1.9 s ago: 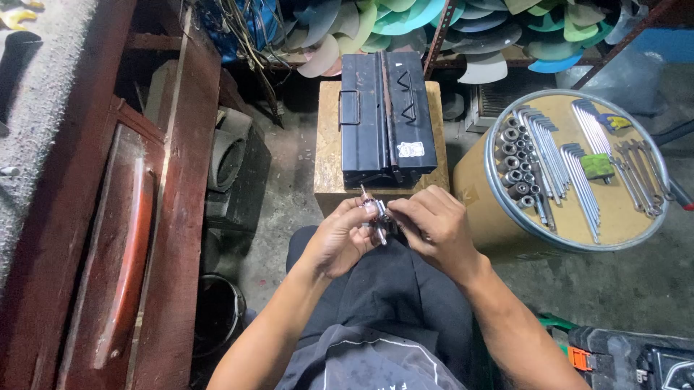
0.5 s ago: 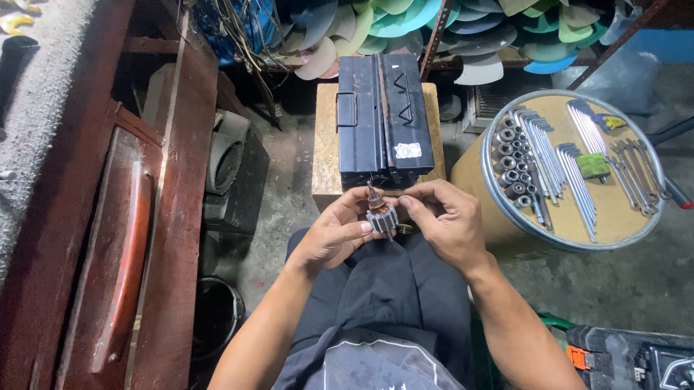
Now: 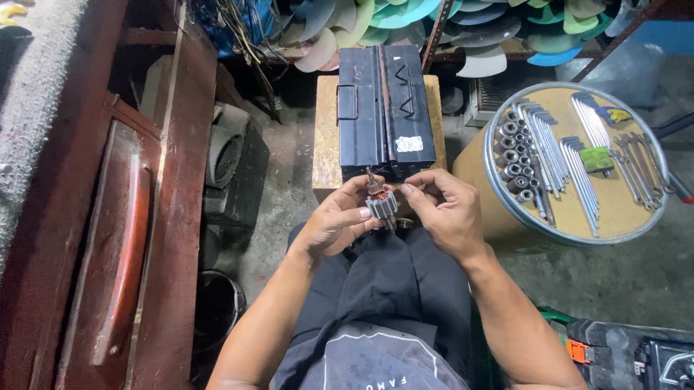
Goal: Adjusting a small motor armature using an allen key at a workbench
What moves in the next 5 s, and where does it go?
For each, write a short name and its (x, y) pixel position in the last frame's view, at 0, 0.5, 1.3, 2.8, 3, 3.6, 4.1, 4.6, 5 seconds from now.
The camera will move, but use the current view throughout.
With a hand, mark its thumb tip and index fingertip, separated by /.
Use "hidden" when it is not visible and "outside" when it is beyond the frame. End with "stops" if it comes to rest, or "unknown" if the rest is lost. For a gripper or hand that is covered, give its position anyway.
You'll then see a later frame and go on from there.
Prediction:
small motor armature with copper windings: (382, 205) (379, 207) (369, 206) (373, 197) (373, 201) (377, 210) (379, 216) (379, 216) (376, 220)
left hand: (370, 213)/(379, 179) (367, 216)/(381, 181) (357, 214)/(377, 182) (362, 202)/(373, 190) (366, 201)/(372, 195) (377, 204)/(371, 201) (383, 222)/(374, 195) (370, 227)/(373, 192) (363, 225)/(374, 193)
right hand: (403, 187)/(404, 186) (401, 190)/(401, 187) (387, 204)/(384, 200) (391, 208)/(381, 203) (388, 209)/(381, 207) (389, 198)/(387, 197) (389, 197)/(390, 197) (395, 198)/(396, 195) (390, 206)/(388, 202)

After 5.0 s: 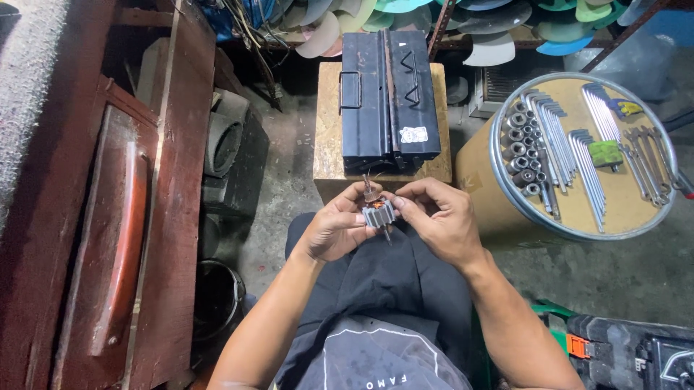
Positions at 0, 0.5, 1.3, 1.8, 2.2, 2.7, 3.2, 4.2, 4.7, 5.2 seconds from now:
small motor armature with copper windings: (378, 213) (375, 210) (372, 194) (377, 192) (388, 194) (407, 198) (421, 198) (439, 203) (446, 207) (449, 208)
left hand: (365, 219)/(377, 186) (363, 217)/(377, 184) (361, 204)/(374, 175) (364, 199)/(377, 179) (381, 192)/(384, 184) (409, 193)/(402, 187) (422, 195)/(413, 186) (446, 212)/(435, 182) (442, 218)/(447, 183) (437, 215)/(448, 181)
right hand: (394, 200)/(392, 196) (394, 202)/(393, 199) (393, 212)/(389, 205) (398, 210)/(390, 203) (404, 207)/(401, 204) (430, 198)/(428, 197) (443, 189)/(443, 188) (462, 188)/(462, 188) (471, 191)/(472, 191) (476, 190)/(479, 186)

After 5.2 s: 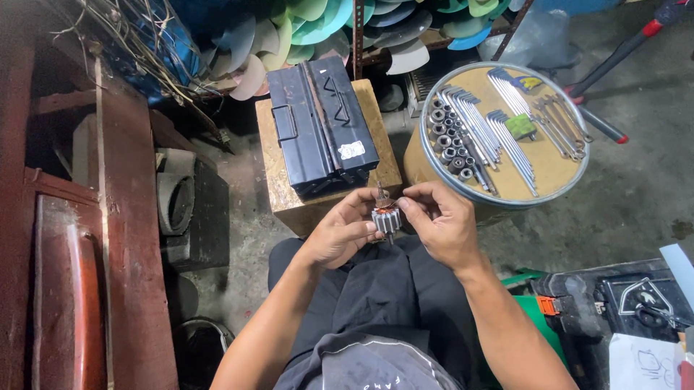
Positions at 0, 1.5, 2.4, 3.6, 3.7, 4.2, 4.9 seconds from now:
small motor armature with copper windings: (386, 218) (376, 218) (370, 207) (366, 202) (365, 203) (365, 206) (370, 210)
left hand: (377, 227)/(380, 193) (364, 225)/(377, 192) (358, 216)/(373, 184) (361, 202)/(362, 193) (362, 201)/(360, 192) (369, 203)/(361, 196) (377, 213)/(368, 196)
right hand: (401, 197)/(403, 193) (396, 206)/(394, 204) (392, 214)/(388, 209) (382, 211)/(379, 211) (381, 210)/(379, 208) (377, 201)/(383, 202) (380, 197)/(387, 197)

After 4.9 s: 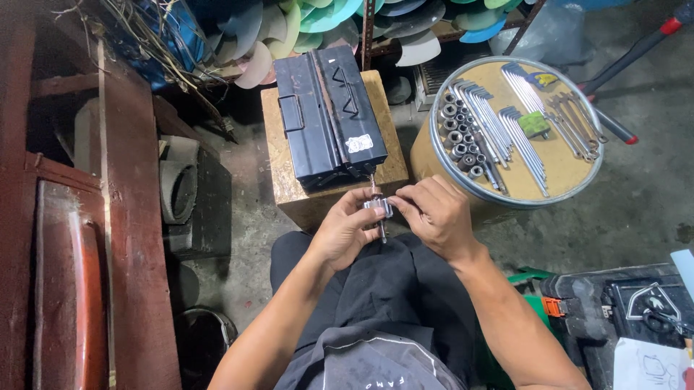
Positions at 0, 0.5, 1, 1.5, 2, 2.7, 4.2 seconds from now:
left hand: (386, 210)/(377, 193) (389, 218)/(377, 187) (388, 219)/(381, 188) (382, 221)/(383, 186) (369, 222)/(380, 189) (365, 221)/(383, 187) (364, 204)/(375, 187)
right hand: (391, 194)/(398, 194) (393, 191)/(402, 191) (394, 190)/(404, 191) (396, 190)/(405, 194) (397, 199)/(403, 200) (397, 203)/(401, 204) (396, 214)/(392, 209)

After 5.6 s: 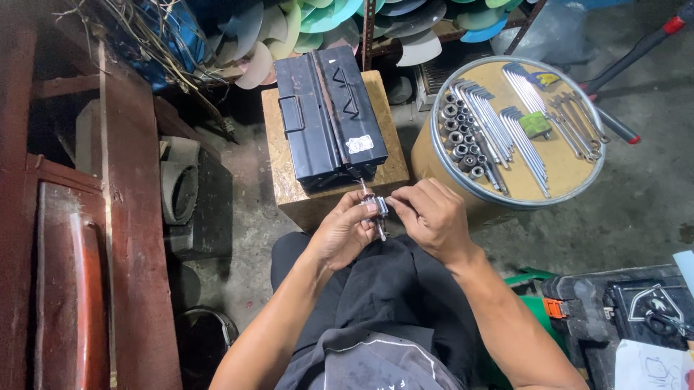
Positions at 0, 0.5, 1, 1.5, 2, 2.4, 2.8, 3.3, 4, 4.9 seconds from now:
left hand: (375, 208)/(367, 195) (385, 223)/(378, 194) (377, 224)/(381, 191) (372, 224)/(380, 190) (365, 222)/(375, 188) (360, 215)/(371, 181) (362, 212)/(375, 180) (363, 202)/(370, 190) (373, 204)/(363, 195) (378, 209)/(371, 197)
right hand: (390, 194)/(393, 194) (392, 196)/(396, 196) (397, 196)/(402, 198) (401, 198)/(405, 199) (399, 205)/(403, 204) (396, 211)/(395, 206) (395, 216)/(391, 212) (393, 213)/(386, 210) (390, 202)/(389, 201) (393, 199)/(393, 198)

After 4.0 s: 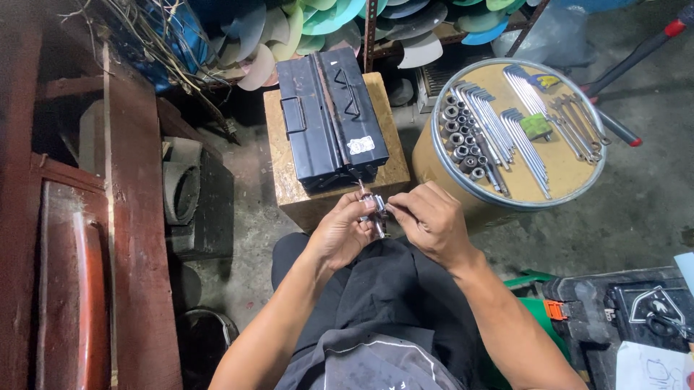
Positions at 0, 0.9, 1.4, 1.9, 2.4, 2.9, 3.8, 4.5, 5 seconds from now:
small motor armature with copper windings: (373, 206) (378, 210) (381, 215) (384, 217) (382, 218) (377, 216) (373, 206) stops
left hand: (374, 204)/(364, 195) (379, 209)/(372, 198) (387, 226)/(380, 195) (380, 229)/(384, 195) (371, 227)/(380, 193) (367, 223)/(384, 190) (360, 215)/(377, 185) (362, 210)/(376, 186) (364, 204)/(369, 196)
right hand: (391, 202)/(389, 201) (393, 199)/(393, 198) (394, 196)/(396, 195) (401, 197)/(405, 195) (402, 201)/(404, 197) (399, 206)/(402, 202) (396, 215)/(395, 211) (394, 221)/(389, 215) (390, 213)/(385, 209)

